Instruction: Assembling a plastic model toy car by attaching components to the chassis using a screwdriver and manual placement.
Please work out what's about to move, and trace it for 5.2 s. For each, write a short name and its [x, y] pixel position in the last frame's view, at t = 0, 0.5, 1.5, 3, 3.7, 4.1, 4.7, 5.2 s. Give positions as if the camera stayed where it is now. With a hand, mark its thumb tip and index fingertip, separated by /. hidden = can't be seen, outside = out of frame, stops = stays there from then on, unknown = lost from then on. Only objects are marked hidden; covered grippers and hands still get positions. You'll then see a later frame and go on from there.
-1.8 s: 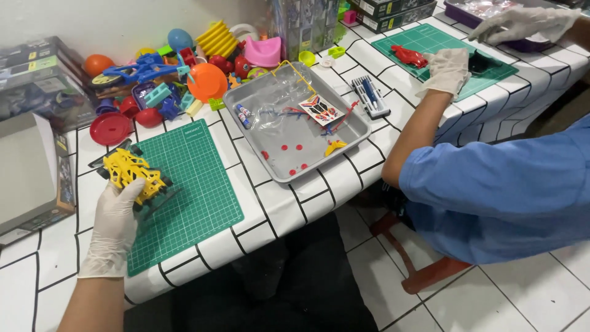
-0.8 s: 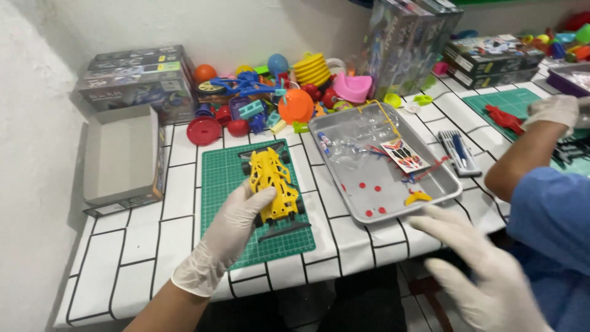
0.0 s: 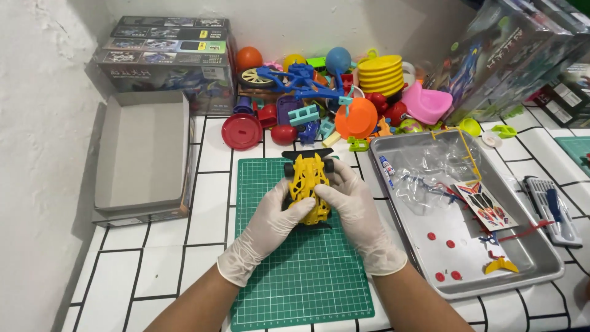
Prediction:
yellow model toy car: [310, 187] [309, 202] [308, 210] [307, 219] [314, 231] stops
small red roller: [431, 236] [431, 236] [431, 236] [431, 236] [403, 220] [346, 199] stops
left hand: [322, 199]/[315, 174] [312, 199]/[307, 179] [310, 203]/[293, 167] [308, 208]/[300, 187] [314, 218]/[320, 194] [319, 224]/[327, 193] stops
right hand: [313, 189]/[321, 156] [314, 199]/[329, 153] [313, 196]/[323, 157] [439, 237]/[437, 231] [402, 226]/[404, 220] [349, 203]/[348, 192] [346, 205]/[346, 195] [344, 202]/[338, 196]

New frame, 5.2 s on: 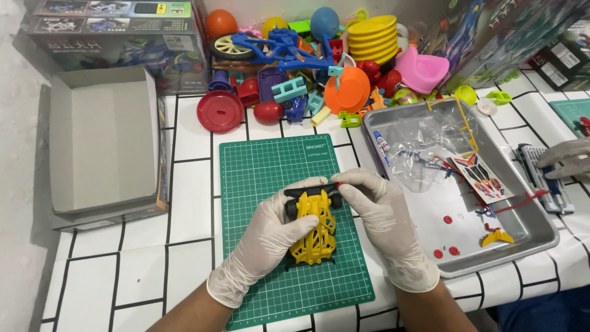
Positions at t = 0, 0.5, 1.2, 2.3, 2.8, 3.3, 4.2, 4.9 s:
tiny metal screw: hidden hidden hidden hidden hidden [438, 199] [348, 189] [346, 191]
right hand: [341, 188]/[334, 181] [339, 193]/[336, 175] [339, 194]/[337, 178] [418, 231]/[412, 225] [417, 225]/[416, 222] [445, 209]/[440, 195] [355, 201]/[354, 195] [353, 200]/[352, 192]

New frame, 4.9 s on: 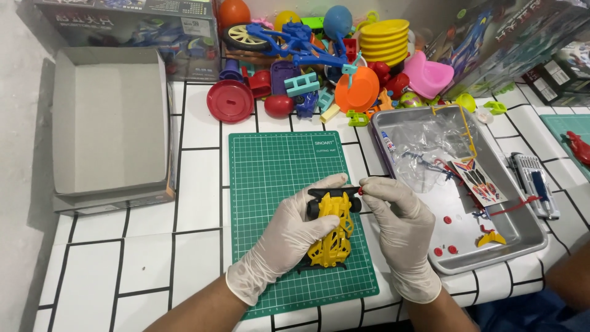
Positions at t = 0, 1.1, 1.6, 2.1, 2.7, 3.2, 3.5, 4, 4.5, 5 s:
yellow model toy car: [332, 228] [337, 235] [340, 240] [340, 241] [337, 239] [334, 235] [336, 235] [336, 235] [333, 230] [330, 228]
small red roller: [360, 191] [372, 204] [375, 210] [375, 211] [372, 207] [369, 201] [370, 203] [370, 200] [360, 190] [353, 189]
blue-handled screwdriver: [540, 188] [540, 188] [540, 188] [540, 188] [540, 188] [540, 188] [540, 188] [540, 188] [537, 194] [535, 199]
tiny metal screw: [360, 187] [370, 200] hidden hidden hidden [368, 200] [370, 201] [371, 199] [361, 190] [353, 188]
left hand: [339, 220]/[345, 180] [344, 233]/[353, 189] [347, 238]/[361, 196] [346, 239]/[362, 198] [345, 235]/[353, 191] [343, 229]/[350, 187] [343, 230]/[351, 188] [344, 229]/[349, 186] [338, 221]/[339, 180] [332, 215]/[331, 176]
right hand: [367, 196]/[367, 188] [375, 211]/[375, 195] [377, 215]/[380, 206] [377, 217]/[381, 208] [374, 211]/[374, 202] [374, 208]/[368, 191] [377, 204]/[369, 193] [397, 196]/[386, 191] [530, 183]/[528, 200] [531, 179]/[550, 192]

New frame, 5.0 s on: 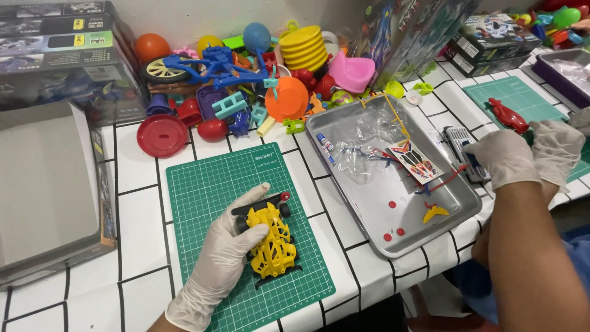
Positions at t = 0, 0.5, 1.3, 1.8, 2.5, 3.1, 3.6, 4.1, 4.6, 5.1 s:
yellow model toy car: [269, 240] [269, 240] [261, 245] [260, 244] [259, 245] [262, 243] [259, 245] stops
small red roller: [285, 196] [283, 194] [278, 199] [277, 197] [277, 198] [277, 196] [274, 198] stops
blue-handled screwdriver: [474, 164] [477, 127] [296, 219] [291, 218] [289, 217] [290, 208] [296, 209] [300, 211] [305, 213] [307, 214]
tiny metal screw: [285, 196] [283, 194] [278, 198] [278, 197] [277, 198] [278, 196] [275, 199] stops
right hand: [465, 147]/[484, 155] [481, 124]/[483, 106] [337, 224]/[329, 211] [331, 221]/[324, 211] [330, 220]/[321, 211] [335, 223]/[312, 200] [329, 208]/[326, 200] [312, 214]/[329, 206] [310, 219]/[323, 195] [311, 216]/[319, 198]

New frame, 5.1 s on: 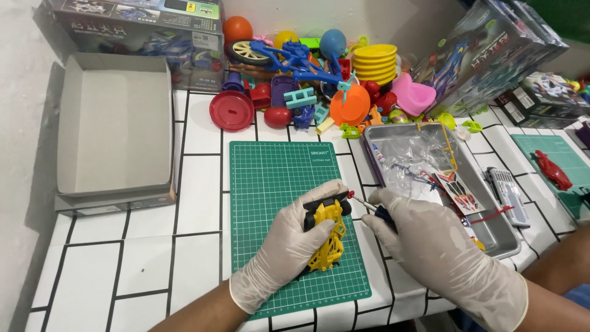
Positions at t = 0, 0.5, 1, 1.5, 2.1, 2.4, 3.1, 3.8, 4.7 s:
yellow model toy car: [326, 235] [327, 236] [327, 237] [329, 237] [328, 246] [320, 254] [316, 264] [318, 271] [317, 276]
small red roller: [350, 194] [351, 194] [352, 195] [355, 198] [347, 198] [320, 206] [316, 216] hidden hidden
blue-handled screwdriver: [382, 213] [381, 217] [366, 206] [365, 205] [373, 210] [357, 212] [325, 215] hidden hidden
left hand: [336, 220]/[341, 184] [337, 220]/[344, 187] [338, 222]/[342, 185] [340, 223]/[344, 188] [328, 208]/[339, 182] [308, 221]/[322, 196] [315, 218]/[326, 213] [320, 226]/[326, 218] [321, 225]/[326, 222]
right hand: [369, 218]/[379, 204] [366, 220]/[374, 213] [369, 212]/[369, 226] [369, 211]/[373, 228] [366, 218]/[357, 199] [345, 213]/[328, 205] [351, 209]/[340, 213] [351, 199]/[341, 214] [351, 210]/[339, 217]

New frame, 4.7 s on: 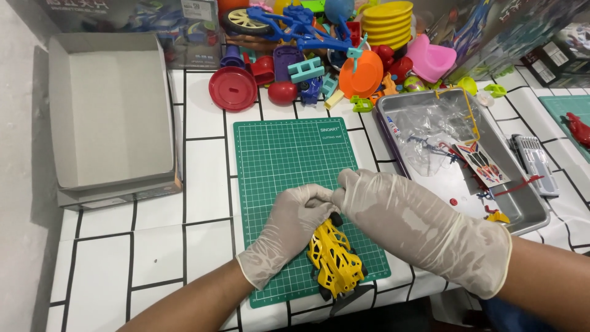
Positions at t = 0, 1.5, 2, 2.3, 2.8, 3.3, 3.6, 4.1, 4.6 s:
yellow model toy car: [335, 260] [335, 260] [334, 261] [336, 259] [337, 261] [336, 262] [331, 254] [326, 246] [348, 230]
small red roller: hidden hidden hidden [337, 204] [341, 207] [340, 208] [332, 201] [331, 195] [361, 180]
blue-handled screwdriver: hidden hidden [369, 197] [394, 197] [371, 223] [370, 226] [371, 228] [361, 231] [385, 218]
tiny metal screw: hidden hidden hidden [338, 203] [341, 206] [340, 207] [333, 200] [331, 194] [362, 179]
left hand: [336, 207]/[342, 203] [331, 214]/[341, 203] [335, 213]/[345, 202] [335, 209]/[349, 192] [336, 210]/[341, 171] [331, 207]/[339, 172] [325, 202]/[329, 166] [320, 187]/[328, 161] [277, 162]/[297, 182]
right hand: [368, 189]/[355, 197] [353, 201]/[372, 212] [365, 200]/[366, 206] [386, 207]/[387, 210] [352, 225]/[346, 213] [342, 239]/[351, 196] [344, 237]/[346, 213] [337, 240]/[339, 241] [362, 223]/[362, 223]

